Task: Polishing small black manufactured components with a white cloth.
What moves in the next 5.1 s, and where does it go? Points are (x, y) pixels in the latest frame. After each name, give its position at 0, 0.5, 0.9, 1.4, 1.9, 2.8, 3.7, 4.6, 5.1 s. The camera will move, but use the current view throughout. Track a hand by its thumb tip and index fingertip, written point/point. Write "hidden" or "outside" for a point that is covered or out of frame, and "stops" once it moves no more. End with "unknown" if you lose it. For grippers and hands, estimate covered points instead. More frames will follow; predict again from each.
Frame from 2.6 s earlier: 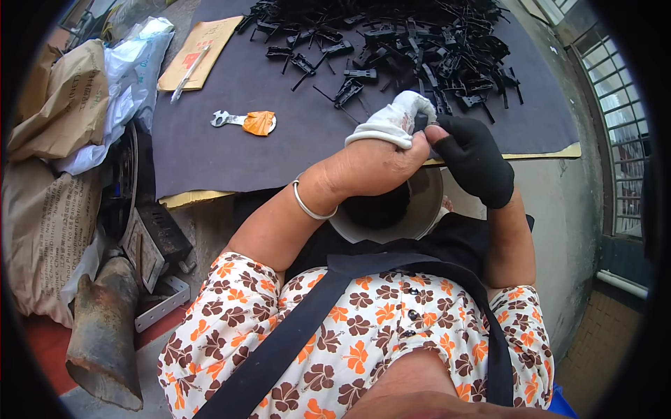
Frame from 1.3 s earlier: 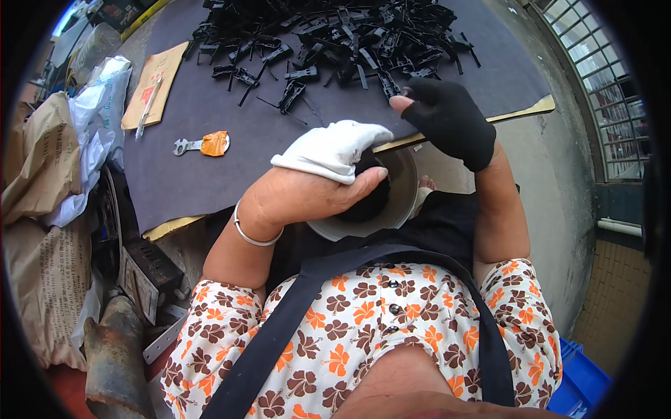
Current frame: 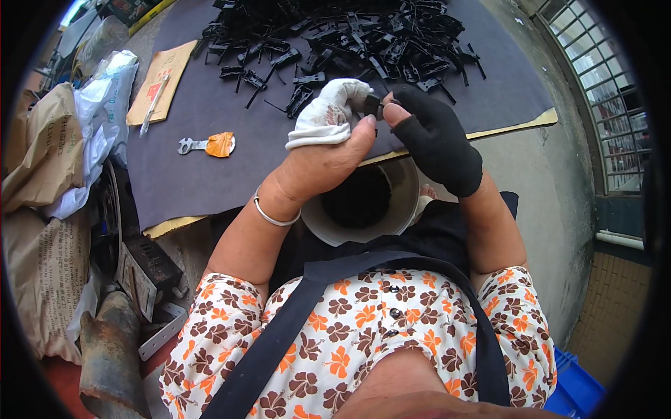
small thin metal blade: (389, 102) (395, 108) (400, 113) (377, 106) (379, 102) (382, 96) hidden (399, 117) (366, 118)
black plastic component: (372, 106) (367, 114) (343, 90) (356, 109) (352, 118) hidden hidden hidden hidden
black plastic component: hidden hidden hidden hidden hidden (356, 84) (356, 111) (348, 109) (350, 109)
left hand: (375, 125)/(376, 97) (370, 122)/(371, 97) (353, 99)/(351, 71) (363, 121)/(368, 101) (355, 131)/(362, 111) (351, 106)/(335, 68) (356, 123)/(370, 89) (352, 121)/(367, 96) (359, 120)/(367, 99)
right hand: (383, 112)/(380, 107) (377, 113)/(369, 110) (387, 122)/(382, 103) (374, 123)/(371, 117) (363, 124)/(357, 123) (373, 105)/(374, 109) (362, 112)/(355, 108) (377, 124)/(378, 114) (373, 118)/(372, 122)

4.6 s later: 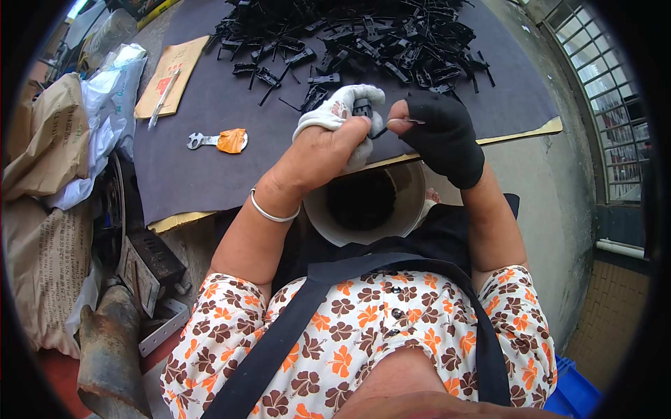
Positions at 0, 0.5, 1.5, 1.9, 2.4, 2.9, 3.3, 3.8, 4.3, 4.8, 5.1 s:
small thin metal blade: (412, 120) (380, 120) hidden hidden hidden (394, 105) (406, 106) (382, 113) (394, 102) (404, 92) (386, 122)
black plastic component: hidden hidden (367, 77) (383, 109) (374, 109) (362, 96) (365, 102) (369, 110) (359, 123) hidden hidden
black plastic component: hidden hidden hidden hidden hidden hidden hidden hidden hidden (351, 75) (361, 100)
left hand: (366, 122)/(381, 99) (373, 122)/(382, 102) (362, 101)/(357, 75) (381, 121)/(386, 92) (376, 120)/(379, 91) (376, 107)/(368, 79) (367, 111)/(375, 86) (372, 121)/(380, 98) (359, 137)/(368, 109) (333, 86)/(342, 77) (373, 101)/(370, 71)
right hand: (390, 126)/(392, 117) (387, 120)/(385, 124) (394, 111)/(396, 100) (388, 109)/(383, 108) (383, 112)/(376, 115) (388, 118)/(385, 108) (388, 125)/(389, 106) (384, 120)/(381, 121) (375, 110)/(375, 115) (388, 99)/(388, 92) (382, 119)/(386, 106)

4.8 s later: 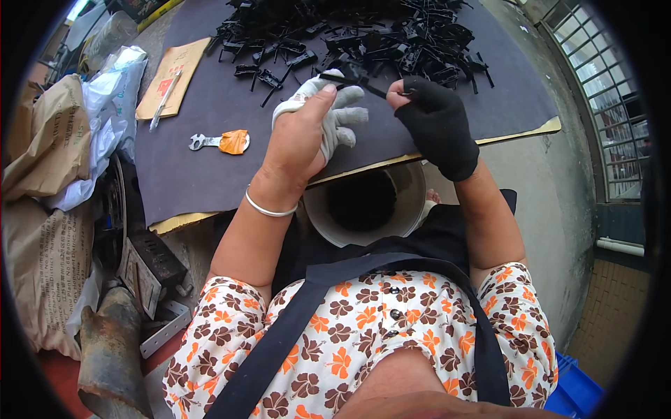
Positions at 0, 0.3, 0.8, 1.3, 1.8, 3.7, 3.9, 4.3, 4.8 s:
small thin metal blade: (406, 93) (388, 123) (388, 118) (389, 114) (389, 110) (400, 126) (401, 137) (399, 104) (400, 115)
black plastic component: (353, 76) (363, 101) (379, 110) (378, 112) (361, 101) hidden hidden hidden hidden
left hand: (336, 87)/(344, 78) (376, 101)/(372, 72) (393, 127)/(392, 84) (385, 127)/(391, 92) (381, 115)/(377, 77) (381, 106)/(381, 89) (370, 121)/(383, 92) (385, 131)/(395, 92) (382, 126)/(394, 95)
right hand: (390, 100)/(389, 93) (384, 119)/(388, 107) (390, 113)/(384, 115) (386, 118)/(379, 116) (391, 119)/(385, 112) (389, 140)/(392, 121) (385, 141)/(391, 126) (387, 116)/(383, 111) (387, 116)/(379, 111)

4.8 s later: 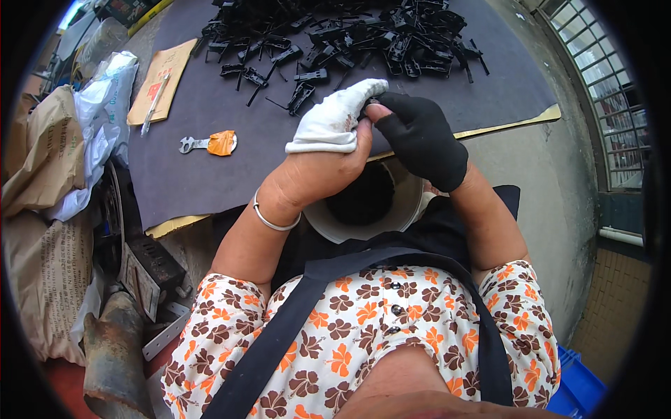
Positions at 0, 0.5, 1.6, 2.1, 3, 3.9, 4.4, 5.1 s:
small thin metal blade: (388, 107) (390, 117) (386, 105) hidden hidden (393, 125) (383, 123) (392, 118)
black plastic component: (367, 109) (349, 97) (365, 111) (360, 110) hidden hidden hidden hidden
black plastic component: hidden hidden hidden hidden hidden (380, 138) (357, 96) (366, 103)
left hand: (368, 119)/(379, 87) (363, 107)/(364, 72) (374, 128)/(379, 102) (371, 124)/(374, 105) (373, 150)/(377, 137) (376, 126)/(385, 104) (361, 106)/(361, 71) (368, 112)/(376, 79)
right hand: (373, 109)/(365, 104) (383, 129)/(379, 116) (376, 117)/(378, 111) (375, 114)/(372, 118) (406, 78)/(422, 64) (396, 145)/(385, 127) (369, 141)/(367, 104) (374, 104)/(364, 99)

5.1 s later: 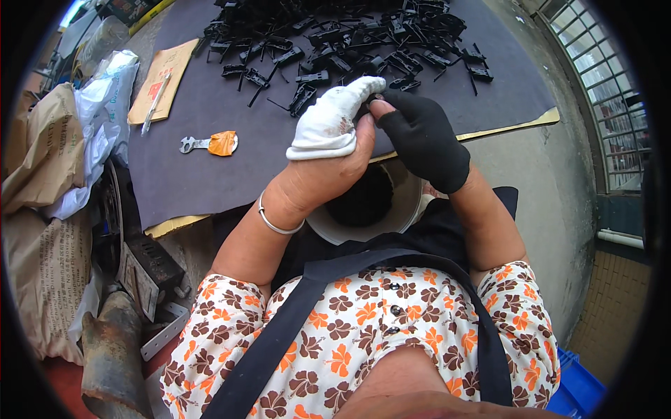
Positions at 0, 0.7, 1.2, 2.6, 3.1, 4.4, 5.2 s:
small thin metal blade: (393, 120) (401, 115) (399, 93) (380, 127) hidden (401, 109) hidden
black plastic component: (368, 105) (342, 92) (358, 108) hidden hidden hidden hidden
black plastic component: hidden hidden hidden (355, 98) (363, 103) (355, 105) (360, 126)
left hand: (369, 114)/(378, 81) (353, 98)/(350, 67) (367, 124)/(380, 102) (359, 106)/(359, 87) (369, 116)/(364, 79) (355, 112)/(368, 89) (367, 139)/(371, 120)
right hand: (376, 106)/(366, 101) (386, 117)/(383, 104) (390, 101)/(391, 95) (364, 151)/(364, 117) (375, 108)/(372, 108) (385, 118)/(382, 107) (375, 125)/(374, 127)

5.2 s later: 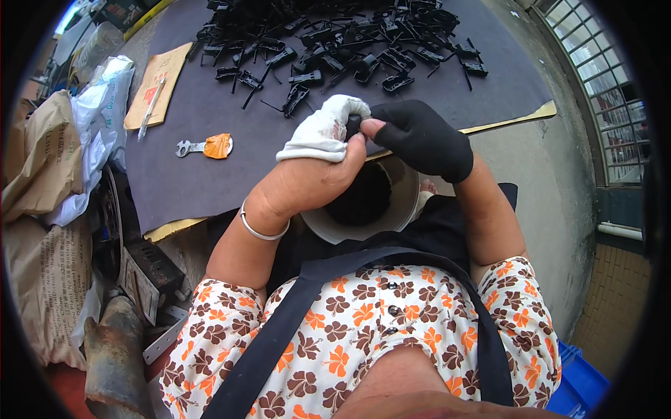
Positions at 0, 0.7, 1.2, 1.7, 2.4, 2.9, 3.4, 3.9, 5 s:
black plastic component: (397, 82) (386, 104) (378, 158) hidden hidden hidden hidden hidden hidden
black plastic component: (397, 59) (397, 59) (397, 59) (368, 117) (359, 100) (351, 98) (358, 108) (350, 110) hidden
left hand: (361, 138)/(365, 119) (338, 95)/(335, 78) (376, 164)/(375, 137) (370, 134)/(372, 95) (361, 114)/(365, 82) (358, 110)/(353, 72) (359, 120)/(374, 100) (356, 124)/(363, 100) (368, 149)/(394, 122)
right hand: (369, 123)/(368, 126) (391, 78)/(378, 98) (410, 77)/(418, 66) (376, 131)/(379, 97) (370, 110)/(363, 107) (373, 106)/(363, 107) (372, 122)/(375, 105) (362, 117)/(360, 122) (392, 129)/(384, 123)

